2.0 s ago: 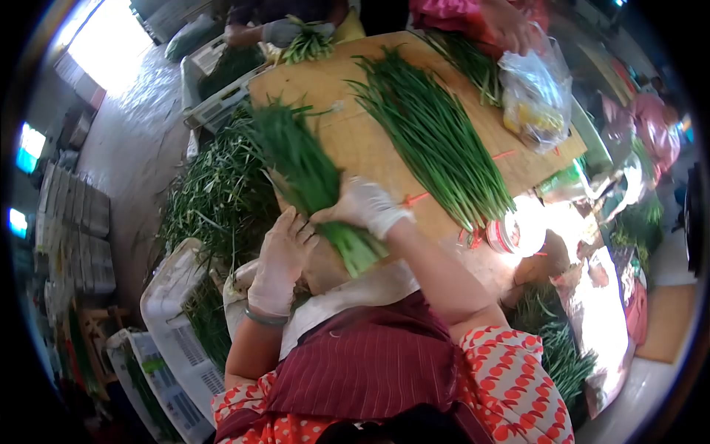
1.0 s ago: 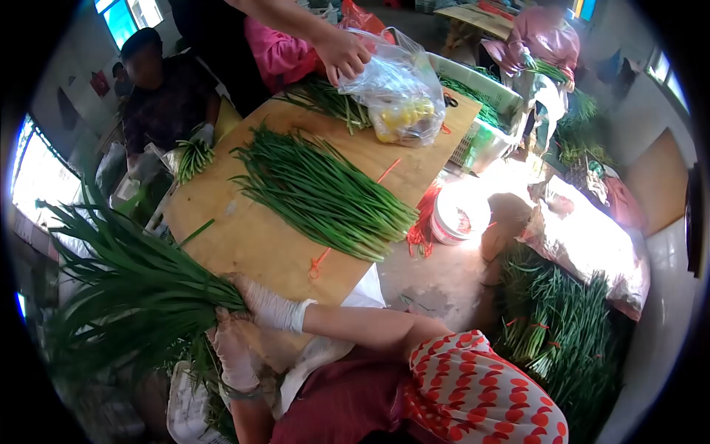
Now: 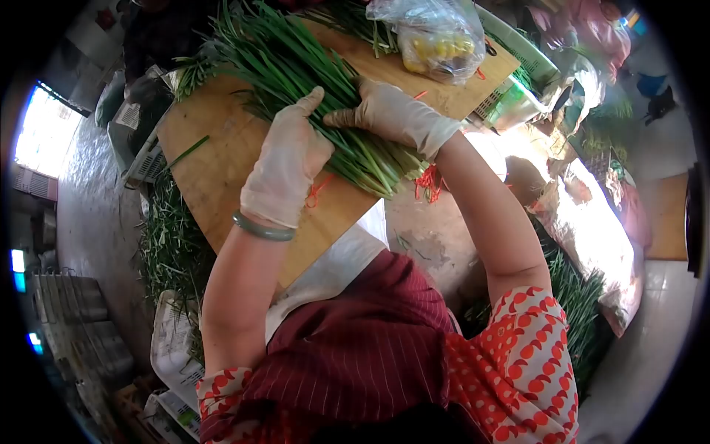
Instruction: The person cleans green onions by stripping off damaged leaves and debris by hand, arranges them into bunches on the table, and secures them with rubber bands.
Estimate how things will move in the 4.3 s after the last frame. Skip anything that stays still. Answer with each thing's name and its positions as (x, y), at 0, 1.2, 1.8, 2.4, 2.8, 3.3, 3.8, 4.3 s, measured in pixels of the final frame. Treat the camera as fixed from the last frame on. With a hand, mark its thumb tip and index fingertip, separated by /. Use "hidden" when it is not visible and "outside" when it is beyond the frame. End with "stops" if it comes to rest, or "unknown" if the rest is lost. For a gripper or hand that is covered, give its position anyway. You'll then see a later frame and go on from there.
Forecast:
left hand: (315, 91)/(323, 85) (333, 148)/(330, 128) (325, 161)/(327, 139) (344, 154)/(345, 130) (330, 147)/(338, 129) (286, 143)/(298, 127) (317, 164)/(318, 154) (316, 180)/(312, 173)
right hand: (326, 122)/(344, 94) outside (571, 1)/(568, 8) (573, 23)/(567, 14) (411, 74)/(418, 7) (335, 164)/(337, 97) (331, 155)/(313, 103) (334, 142)/(319, 106)

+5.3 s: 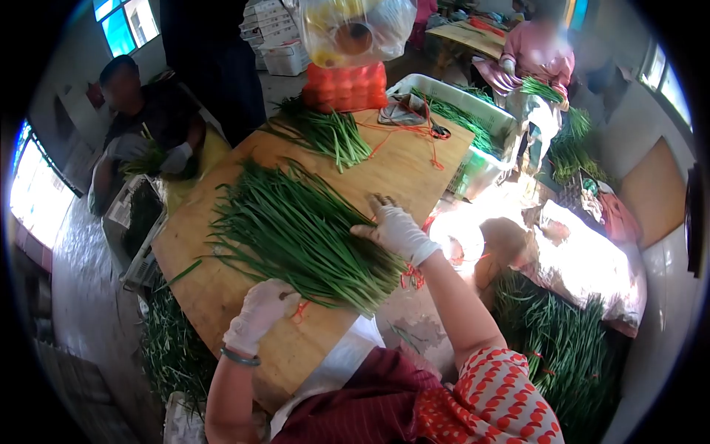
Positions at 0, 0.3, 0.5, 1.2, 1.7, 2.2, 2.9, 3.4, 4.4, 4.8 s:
left hand: (296, 297)/(291, 292) (305, 289)/(300, 286) (292, 294)/(287, 291) (230, 361)/(227, 357) outside outside outside outside outside outside
right hand: (353, 233)/(370, 191) (358, 227)/(373, 195) (365, 231)/(379, 201) (309, 335)/(288, 294) (245, 422)/(241, 416) (202, 405)/(204, 406) (158, 379)/(156, 376) (183, 415)/(163, 414) (191, 432)/(177, 431) (192, 436)/(180, 435)

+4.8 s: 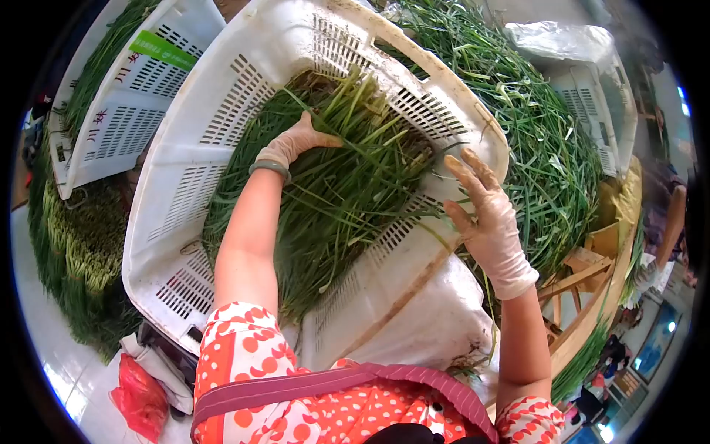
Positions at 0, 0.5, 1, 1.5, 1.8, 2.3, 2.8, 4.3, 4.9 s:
bunch of green onions with dirty root ends: (344, 155) (358, 167) (361, 181) (358, 193) (364, 195) (353, 202) (365, 221) (590, 276) (582, 329)
left hand: (341, 145)/(315, 113) (357, 188)/(332, 145) (385, 206)/(360, 167) (315, 115)/(288, 84) (368, 157)/(367, 140) (303, 136)/(318, 125) (360, 136)/(320, 98) (559, 364)/(561, 333) (598, 317)/(591, 314)
right hand: (453, 205)/(457, 160) (383, 167)/(391, 130) (387, 143)/(393, 133) (393, 153)/(394, 146) (380, 157)/(384, 130) (388, 143)/(394, 132) (410, 176)/(416, 158) (624, 358)/(625, 352) (572, 376)/(574, 368)

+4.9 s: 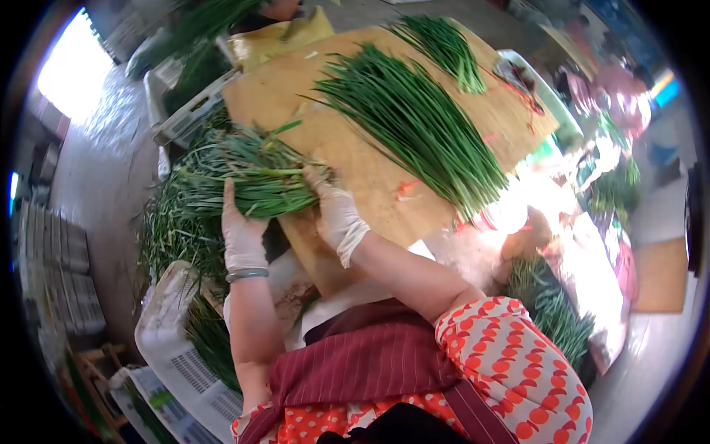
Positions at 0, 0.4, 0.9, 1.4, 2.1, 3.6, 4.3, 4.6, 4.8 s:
bunch of green onions with dirty root ends: (257, 180) (257, 185) (245, 189) (190, 131) (202, 80) (122, 189) (90, 241) (82, 253) (89, 254)
left hand: (226, 179)/(244, 171) (232, 179)/(239, 176) (214, 179)/(231, 172) (196, 129)/(178, 108) (259, 121)/(244, 96) unknown
right hand: (309, 170)/(312, 161) (331, 155)/(334, 140) (223, 176)/(243, 162) (199, 164)/(193, 88) (238, 156)/(235, 64) (248, 225)/(247, 171) (294, 241)/(268, 203) (138, 191)/(131, 177) (133, 158)/(134, 157)

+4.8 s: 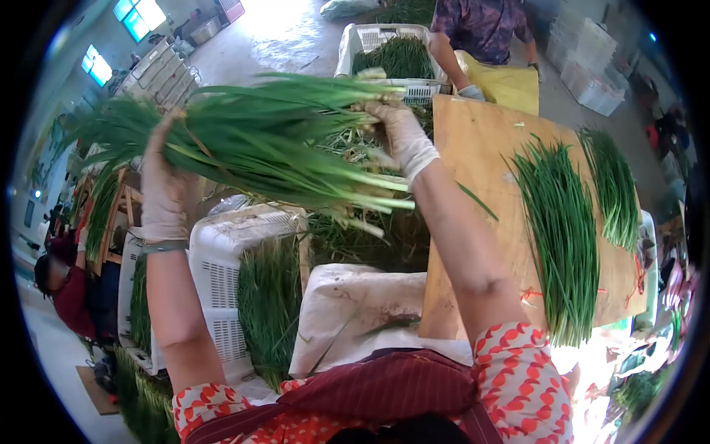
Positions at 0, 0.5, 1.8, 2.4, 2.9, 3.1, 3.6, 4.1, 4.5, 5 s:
bunch of green onions with dirty root ends: (250, 144) (267, 162) (210, 205) (225, 220) (209, 248) (209, 245) (213, 246) (211, 240) (211, 221) (203, 235)
left hand: (156, 128)/(167, 116) (160, 158)/(168, 140) (116, 212)/(116, 190) (111, 226)/(109, 214) (101, 262)/(96, 256) (96, 261)/(93, 253) (98, 250)/(97, 260) (93, 247)/(86, 225) (115, 214)/(119, 196) (100, 234)/(100, 219)
right hand: (365, 103)/(361, 102) (368, 143)/(360, 122) (333, 173)/(329, 176) (337, 208)/(336, 127) (419, 170)/(415, 166) (338, 163)/(340, 147) (342, 160)/(341, 157) (320, 165)/(312, 167) (362, 132)/(356, 132) (350, 183)/(356, 152)

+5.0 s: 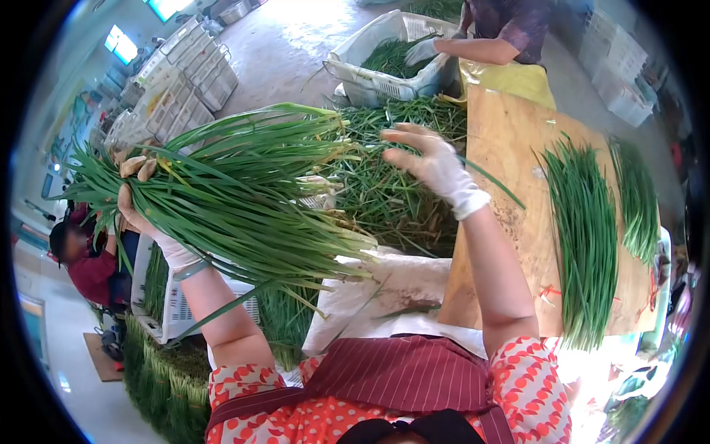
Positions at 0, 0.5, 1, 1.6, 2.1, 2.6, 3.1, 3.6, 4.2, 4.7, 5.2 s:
bunch of green onions with dirty root ends: (233, 198) (225, 204) (241, 210) (243, 209) (244, 206) (236, 208) (253, 202) (240, 206) (234, 220) (246, 214) (254, 212)
left hand: (124, 190)/(126, 176) (123, 200)/(122, 183) (141, 191)/(141, 176) (128, 190)/(132, 179) (132, 189)/(135, 175) (125, 201)/(126, 187) (137, 199)/(135, 183) (122, 201)/(123, 187) (105, 228)/(103, 215) (129, 206)/(128, 192) (139, 198)/(138, 184)
right hand: (388, 157)/(395, 128) (361, 135)/(346, 135) (442, 139)/(429, 149) (357, 134)/(346, 136) (365, 181)/(361, 147) (406, 156)/(406, 155) (354, 151)/(348, 158) (432, 149)/(422, 151) (404, 171)/(411, 154) (348, 177)/(336, 168) (355, 182)/(344, 173)

